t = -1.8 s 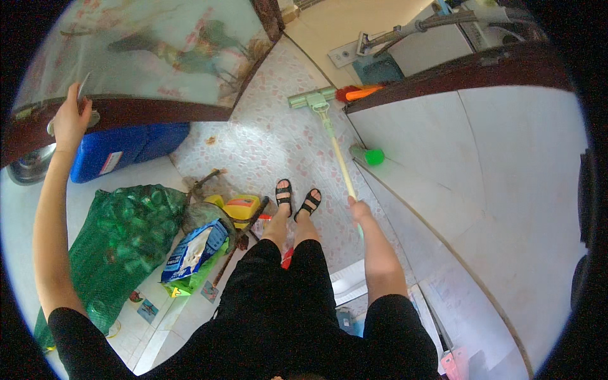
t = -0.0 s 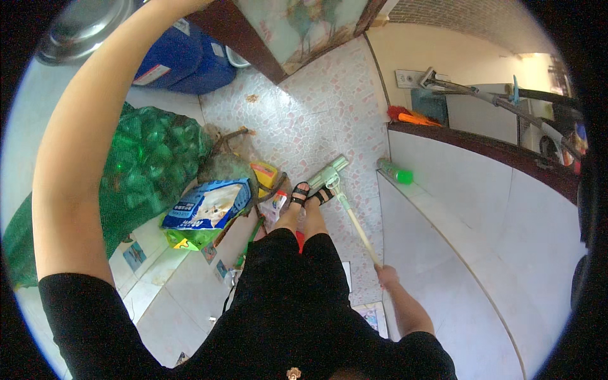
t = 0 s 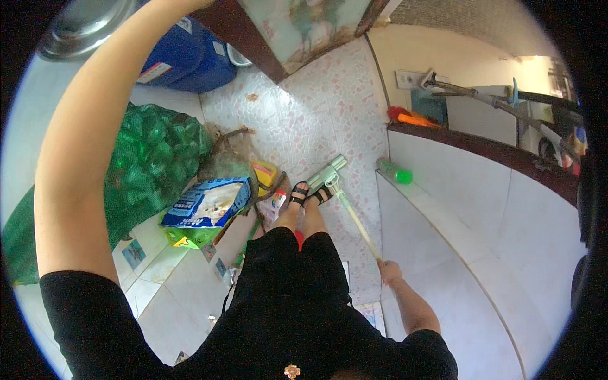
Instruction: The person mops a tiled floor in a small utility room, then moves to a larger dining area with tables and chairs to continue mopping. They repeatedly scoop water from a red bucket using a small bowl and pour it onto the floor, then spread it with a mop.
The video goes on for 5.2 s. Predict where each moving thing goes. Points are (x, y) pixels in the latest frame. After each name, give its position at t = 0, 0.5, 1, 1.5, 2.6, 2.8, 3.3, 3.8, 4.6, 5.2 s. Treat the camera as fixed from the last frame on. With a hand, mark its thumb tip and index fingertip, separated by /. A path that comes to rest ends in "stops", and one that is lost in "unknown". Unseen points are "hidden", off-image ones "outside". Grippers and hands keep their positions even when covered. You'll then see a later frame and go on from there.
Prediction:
light green sponge mop: (346, 204) (292, 124) (360, 204) (360, 132) (355, 225) (355, 235) (352, 235) (358, 198) (356, 193) (340, 271)
wood-framed door with painted glass: (296, 33) (306, 37) (316, 26) (299, 5) outside outside outside stops
left hand: outside outside outside outside outside outside outside (355, 171)/(349, 159) (371, 128)/(376, 130) (344, 239)/(351, 238)
right hand: (377, 262)/(381, 273) (322, 169)/(326, 180) (384, 262)/(388, 273) (376, 184)/(372, 201) (340, 277)/(334, 287) (334, 273)/(325, 279) (336, 232)/(332, 236) (343, 146)/(336, 139) (372, 146)/(359, 144) (315, 247)/(313, 241)

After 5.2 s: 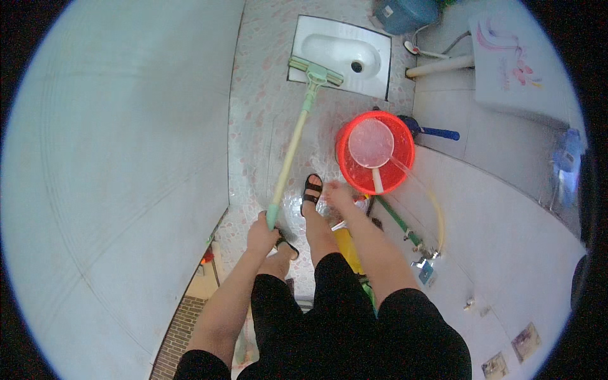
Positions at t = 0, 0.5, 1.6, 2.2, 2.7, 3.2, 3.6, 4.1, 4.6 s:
light green sponge mop: (298, 129) (282, 128) (312, 121) (318, 124) (309, 132) (283, 146) (279, 139) (277, 121) (237, 113)
cream plastic water scoop: (371, 144) (374, 148) (423, 106) (446, 58) (397, 159) (379, 145) stops
left hand: (275, 228)/(266, 219) (247, 223)/(240, 210) (241, 256)/(239, 243) (250, 239)/(249, 229) (243, 244)/(242, 232) (155, 362)/(163, 323) (183, 349)/(196, 318) (189, 347)/(205, 316) (207, 257)/(208, 245)
right hand: (323, 183)/(322, 187) (364, 191)/(367, 187) (419, 143)/(422, 145) (440, 112)/(449, 113) (383, 175)/(376, 182) (335, 64)/(335, 73) (300, 14)/(300, 19) outside (272, 121)/(287, 96)

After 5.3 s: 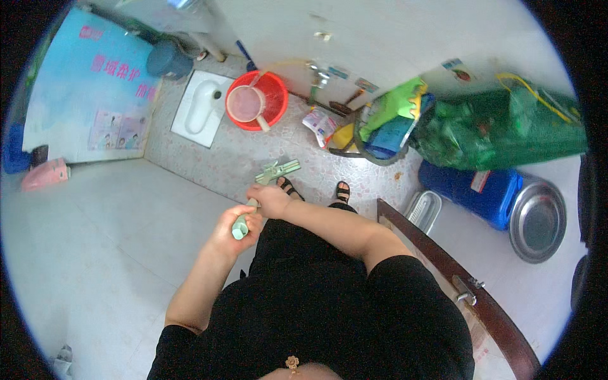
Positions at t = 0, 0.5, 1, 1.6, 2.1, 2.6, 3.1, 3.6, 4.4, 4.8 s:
light green sponge mop: (255, 200) (350, 197) (428, 182) (415, 163) stops
cream plastic water scoop: (246, 104) (246, 104) (246, 104) (246, 104) (246, 104) (246, 104) (241, 104) (242, 106) (364, 196) (376, 180)
left hand: (250, 207)/(246, 213) (397, 207)/(397, 219) (309, 202)/(311, 202) (281, 252)/(280, 249) (288, 258)/(284, 255) (306, 253)/(289, 248) (319, 240)/(293, 240) (312, 238)/(289, 240) (324, 245)/(312, 245) (327, 253)/(314, 258)
right hand: (256, 212)/(252, 200) (369, 210)/(370, 203) (458, 179)/(457, 181) (494, 169)/(496, 168) (410, 189)/(409, 189) (327, 165)/(330, 164) (270, 124)/(273, 112) (271, 120)/(276, 120) (392, 216)/(395, 209) (393, 190)/(398, 190)

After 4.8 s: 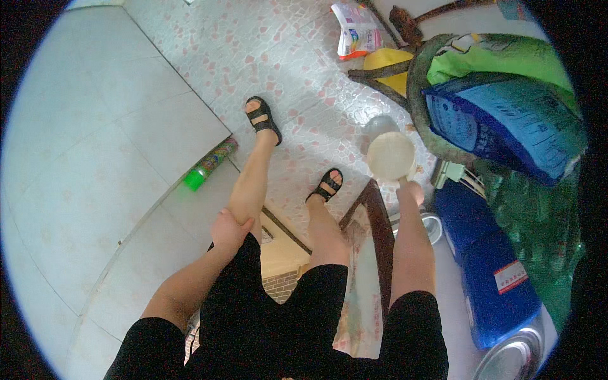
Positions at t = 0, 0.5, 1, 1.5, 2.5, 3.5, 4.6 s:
cream plastic water scoop: (391, 158) (361, 145) (365, 163) (208, 85) outside outside outside
left hand: (251, 221)/(229, 217) (245, 215)/(224, 208) (239, 200)/(218, 195) (237, 184)/(225, 182) (237, 145)/(226, 160) (224, 128)/(215, 135) (212, 126)/(205, 132)
right hand: (401, 184)/(407, 189) (371, 187)/(376, 187) (370, 194)/(374, 197) (258, 91)/(271, 91) outside (170, 4)/outside outside

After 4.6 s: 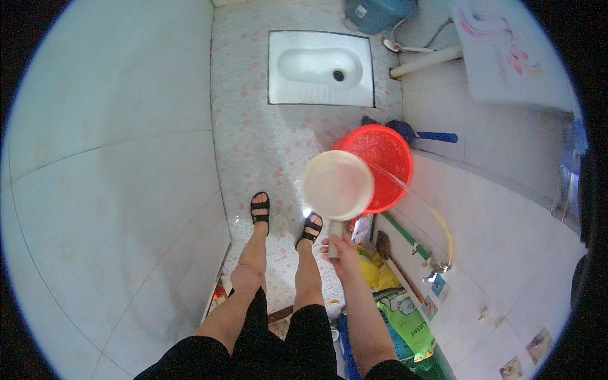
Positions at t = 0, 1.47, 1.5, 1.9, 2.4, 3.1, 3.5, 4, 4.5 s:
cream plastic water scoop: (337, 186) (344, 129) (318, 135) (214, 110) (191, 24) (370, 183) (367, 176) (337, 165) (340, 227)
left hand: (258, 276)/(246, 270) (260, 269)/(249, 269) (260, 269)/(249, 269) (258, 271)/(245, 268) (255, 268)/(243, 270) (257, 267)/(245, 268) (260, 269)/(248, 270) (259, 268)/(250, 268) (223, 268)/(218, 259)
right hand: (334, 234)/(333, 227) (327, 183)/(330, 171) (316, 190)/(318, 176) (248, 117)/(241, 124) (238, 48)/(200, 48) (357, 228)/(370, 214) (358, 213)/(370, 202) (342, 213)/(343, 204) (346, 266)/(348, 253)

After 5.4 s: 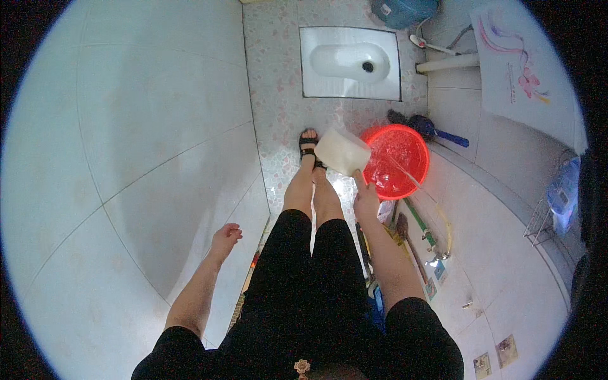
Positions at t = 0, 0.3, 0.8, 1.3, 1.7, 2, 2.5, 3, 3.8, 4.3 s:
cream plastic water scoop: (343, 152) (366, 142) (398, 173) (392, 170) (371, 151) (372, 138) (406, 103) (434, 66) (447, 70) (429, 56)
left hand: (239, 231)/(239, 228) (224, 227)/(224, 223) (230, 232)/(232, 225) (232, 231)/(233, 226) (231, 206)/(233, 203) (233, 209)/(235, 205) (212, 182)/(214, 176) (165, 164)/(169, 156) (164, 160)/(169, 153) (165, 156)/(169, 147)
right hand: (361, 194)/(359, 173) (373, 193)/(378, 171) (382, 197)/(398, 191) (394, 210)/(401, 197) (385, 194)/(391, 175) (384, 181)/(391, 166) (414, 141)/(419, 132) (448, 110)/(448, 101) (458, 111)/(456, 102) (444, 91)/(446, 84)

